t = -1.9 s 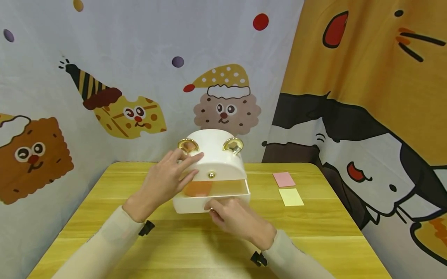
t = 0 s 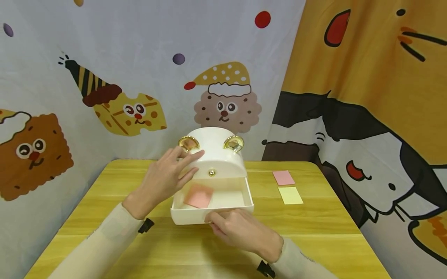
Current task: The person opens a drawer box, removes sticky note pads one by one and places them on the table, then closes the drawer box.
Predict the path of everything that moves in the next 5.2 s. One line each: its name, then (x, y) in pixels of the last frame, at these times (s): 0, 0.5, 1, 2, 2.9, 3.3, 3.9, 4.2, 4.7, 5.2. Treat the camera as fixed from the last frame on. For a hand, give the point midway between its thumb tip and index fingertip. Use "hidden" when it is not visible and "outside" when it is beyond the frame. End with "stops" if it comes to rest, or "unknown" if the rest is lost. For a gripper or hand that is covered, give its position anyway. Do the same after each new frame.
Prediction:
white drawer with gold knob: (212, 202) (213, 204) (214, 206) (213, 212) stops
right hand: (212, 225) (214, 229) (214, 232) (213, 242) (212, 247) (211, 239) (211, 216) (211, 209) (207, 201) (203, 205)

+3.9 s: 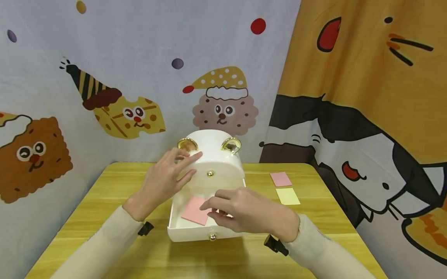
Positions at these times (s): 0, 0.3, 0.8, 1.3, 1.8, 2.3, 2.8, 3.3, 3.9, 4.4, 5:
right hand: (209, 215) (209, 208) (206, 201) (201, 205) (198, 207) (198, 211) (197, 214) (197, 212) (199, 213) (196, 215) (197, 217)

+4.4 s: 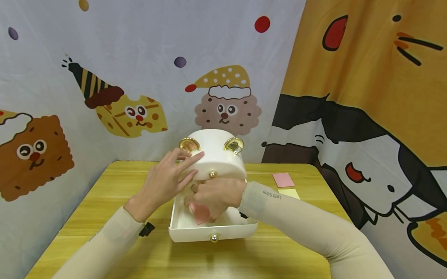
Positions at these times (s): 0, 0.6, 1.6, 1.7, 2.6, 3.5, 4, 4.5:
pink sticky note pad: (200, 212) (200, 212) (200, 209) (200, 209) (206, 205) (213, 199) (221, 194) (231, 191)
right hand: (197, 215) (199, 218) (198, 213) (198, 213) (202, 209) (207, 203) (216, 198) (225, 195)

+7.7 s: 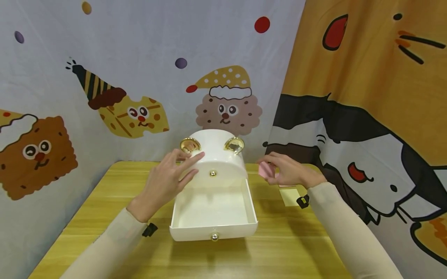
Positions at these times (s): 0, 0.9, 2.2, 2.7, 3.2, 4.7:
pink sticky note pad: (267, 171) (267, 172) (262, 178) stops
right hand: (263, 173) (264, 174) (260, 182) stops

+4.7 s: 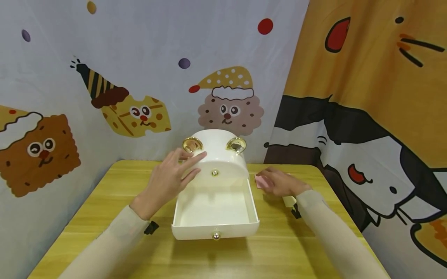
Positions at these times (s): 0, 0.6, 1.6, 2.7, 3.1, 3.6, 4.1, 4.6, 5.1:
right hand: (262, 183) (264, 183) (261, 186) (261, 193) (260, 195) (255, 200) (248, 215) (240, 230) (230, 241)

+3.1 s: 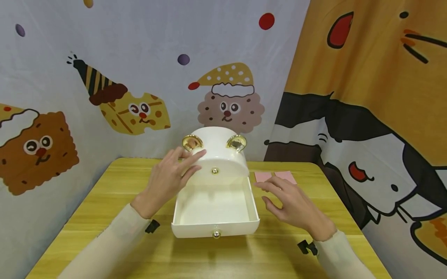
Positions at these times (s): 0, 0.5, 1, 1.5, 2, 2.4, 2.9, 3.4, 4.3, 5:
right hand: (261, 193) (256, 198) (248, 214) (241, 229) (231, 240) (225, 244) (221, 248) (217, 246) (218, 242) (218, 240)

